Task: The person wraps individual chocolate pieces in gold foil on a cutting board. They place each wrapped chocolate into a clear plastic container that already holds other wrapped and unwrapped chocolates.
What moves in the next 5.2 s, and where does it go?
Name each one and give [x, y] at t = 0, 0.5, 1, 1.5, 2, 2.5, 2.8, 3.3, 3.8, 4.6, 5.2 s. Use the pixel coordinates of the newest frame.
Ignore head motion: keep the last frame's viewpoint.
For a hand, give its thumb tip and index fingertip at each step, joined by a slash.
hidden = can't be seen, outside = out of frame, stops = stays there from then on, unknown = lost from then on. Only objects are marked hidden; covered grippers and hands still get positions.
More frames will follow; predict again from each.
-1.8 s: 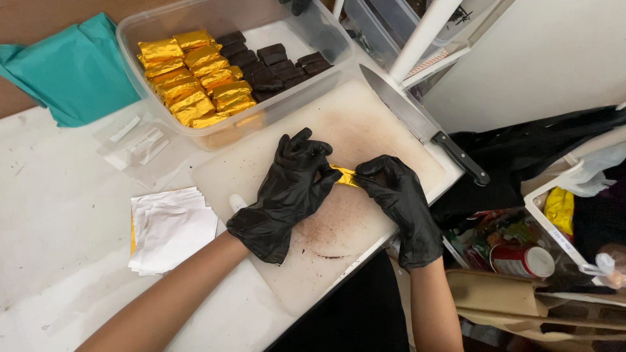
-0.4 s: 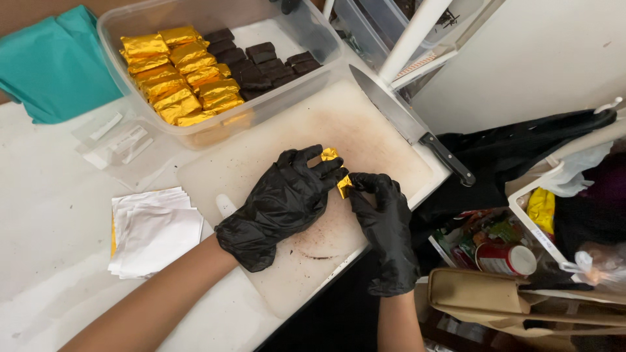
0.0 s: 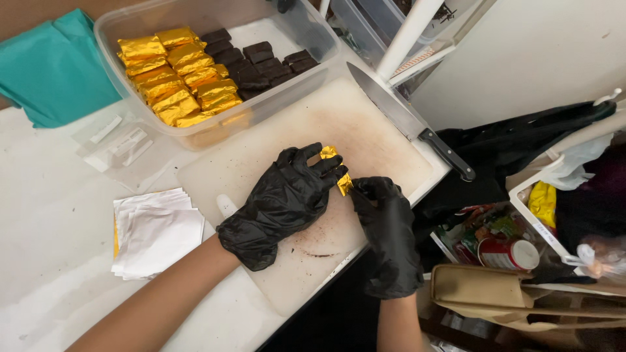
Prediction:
gold foil-wrapped chocolate: [336, 169] [335, 169] [332, 164] [334, 168] [332, 166] [333, 171] [341, 178] [339, 171] [340, 184] [336, 166] [337, 171]
left hand: [319, 192]/[338, 173] [317, 189]/[345, 172] [323, 201]/[341, 165] [321, 199]/[345, 164] [321, 200]/[342, 167] [333, 194]/[345, 154] [334, 186]/[337, 145] [330, 176]/[330, 152] [344, 183]/[339, 166] [336, 167]/[329, 144] [330, 172]/[333, 159]
right hand: [345, 189]/[355, 183] [356, 190]/[351, 181] [339, 198]/[352, 189] [337, 201]/[351, 186] [340, 193]/[349, 177] [336, 199]/[352, 164] [341, 182]/[354, 168] [334, 170]/[342, 149] [349, 177]/[338, 164] [362, 152]/[356, 139] [341, 168]/[345, 154]

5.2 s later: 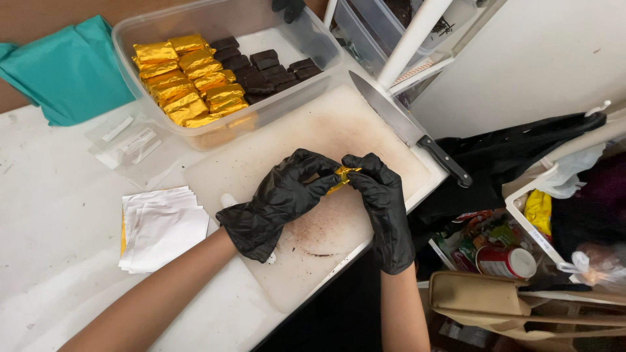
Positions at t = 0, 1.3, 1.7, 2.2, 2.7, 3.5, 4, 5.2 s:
gold foil-wrapped chocolate: [340, 177] [338, 173] [338, 175] [344, 162] [337, 182] [339, 179] [341, 182] [333, 178]
left hand: [334, 178]/[337, 165] [346, 178]/[328, 149] [340, 168]/[329, 145] [342, 177]/[334, 153] [340, 183]/[334, 155] [337, 185]/[330, 155] [341, 191]/[334, 173] [329, 173]/[326, 154]
right hand: [344, 174]/[348, 161] [352, 159]/[347, 156] [355, 160]/[350, 152] [352, 163]/[352, 144] [345, 163]/[348, 153] [340, 167]/[343, 152] [327, 188]/[339, 178] [335, 183]/[340, 169]

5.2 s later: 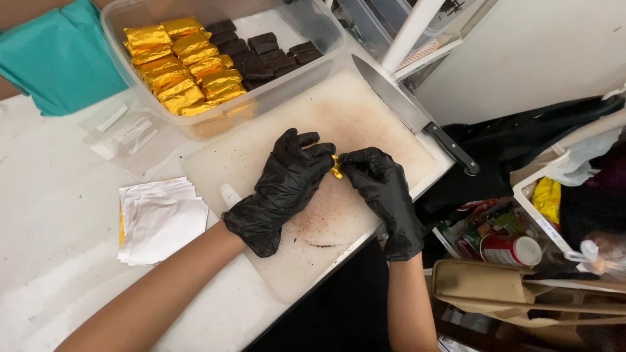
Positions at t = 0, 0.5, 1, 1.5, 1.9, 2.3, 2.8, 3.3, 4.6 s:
left hand: [331, 162]/[328, 142] [336, 165]/[331, 145] [339, 166]/[332, 149] [343, 168]/[336, 154] [344, 169]/[336, 157] [339, 173]/[336, 152] [332, 180]/[337, 152] [334, 176]/[335, 161] [330, 153]/[326, 144]
right hand: [337, 172]/[343, 157] [331, 168]/[340, 159] [340, 167]/[344, 160] [337, 169]/[345, 168] [340, 175]/[348, 174] [329, 180]/[338, 166] [336, 176]/[343, 165] [339, 174]/[342, 163] [331, 155]/[333, 151]

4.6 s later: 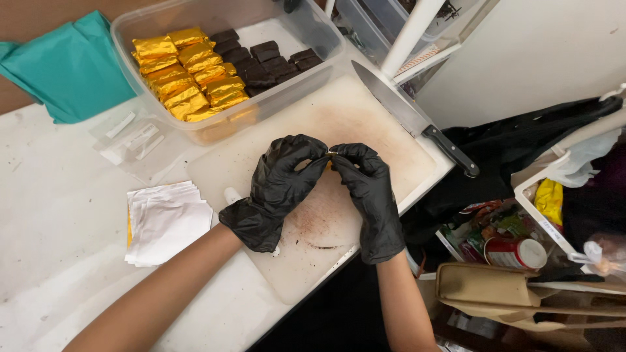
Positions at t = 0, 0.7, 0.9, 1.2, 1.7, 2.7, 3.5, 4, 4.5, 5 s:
gold foil-wrapped chocolate: [331, 161] [328, 164] [327, 164] [327, 167] [324, 161] [322, 161] [324, 157] [326, 149] [327, 152] [332, 156]
left hand: [329, 155]/[326, 146] [323, 154]/[324, 155] [320, 155]/[321, 158] [325, 165]/[326, 162] [330, 151]/[324, 151] [327, 163]/[322, 146] [333, 159]/[331, 129] [334, 159]/[327, 132] [326, 151]/[320, 127] [327, 156]/[331, 127]
right hand: [330, 157]/[332, 153] [333, 159]/[332, 157] [333, 159]/[333, 156] [332, 162]/[332, 157] [332, 158]/[336, 151] [334, 151]/[330, 150] [333, 161]/[330, 147] [338, 152]/[333, 146] [333, 160]/[336, 139] [334, 166]/[341, 146]

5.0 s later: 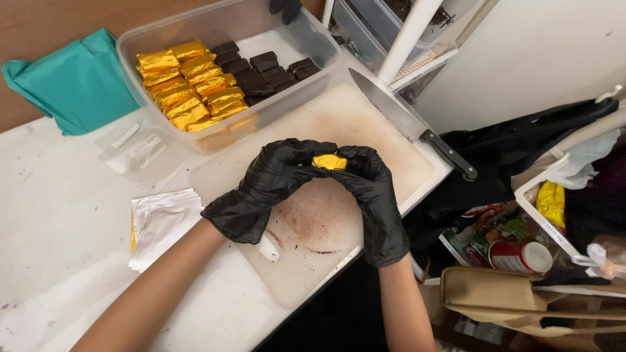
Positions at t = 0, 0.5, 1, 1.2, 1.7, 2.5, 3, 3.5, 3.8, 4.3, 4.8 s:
gold foil-wrapped chocolate: [330, 162] [327, 166] [313, 168] [308, 172] [275, 125] [205, 81] [210, 86] stops
square gold foil sheet with white backing: [166, 226] [166, 226] [166, 226] [166, 226] [166, 226] [166, 226] [164, 249] [179, 248] [184, 242] [187, 228] [276, 154]
left hand: [325, 162]/[329, 135] [332, 170]/[333, 148] [322, 169]/[319, 140] [315, 178]/[302, 145] [280, 213]/[275, 184] [298, 234]/[298, 216] [336, 239]/[337, 221] [335, 246]/[335, 230] [331, 254]/[331, 238] [321, 270]/[319, 255] [326, 263]/[321, 251]
right hand: [332, 172]/[339, 152] [341, 172]/[339, 152] [334, 179]/[327, 159] [332, 185]/[322, 169] [287, 132]/[282, 107] [211, 98]/[206, 75] [172, 298]/[137, 269] [190, 273]/[160, 241] [203, 261]/[176, 232] [203, 232]/[186, 202] [299, 144]/[299, 136]

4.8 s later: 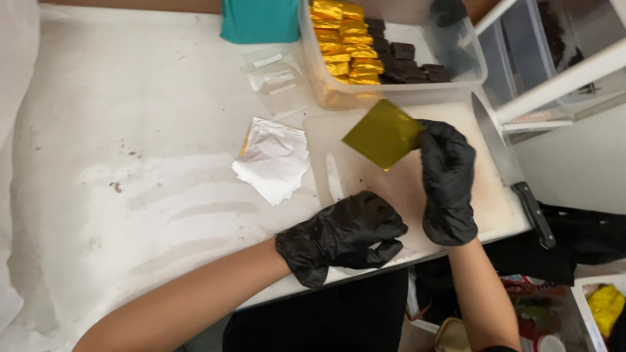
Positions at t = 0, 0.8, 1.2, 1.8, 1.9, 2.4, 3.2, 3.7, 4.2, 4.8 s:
square gold foil sheet with white backing: [383, 134] [427, 186] [422, 190] [423, 191] [423, 191] [423, 185] [430, 183] stops
left hand: [402, 247]/[400, 235] [393, 209]/[404, 185] [395, 236]/[410, 196] [411, 241]/[431, 220] [406, 236]/[428, 208] [404, 223]/[421, 182] [426, 187]/[435, 143] [432, 177]/[442, 137] [431, 179]/[443, 137] [428, 181]/[438, 139]
right hand: [422, 134]/[425, 126] [418, 207]/[424, 192] [447, 207]/[447, 187] [441, 216]/[438, 197] [440, 217]/[440, 196] [446, 216]/[440, 198] [485, 121]/[486, 101] [415, 34]/[404, 35] [402, 42]/[409, 49] [414, 50]/[407, 44]

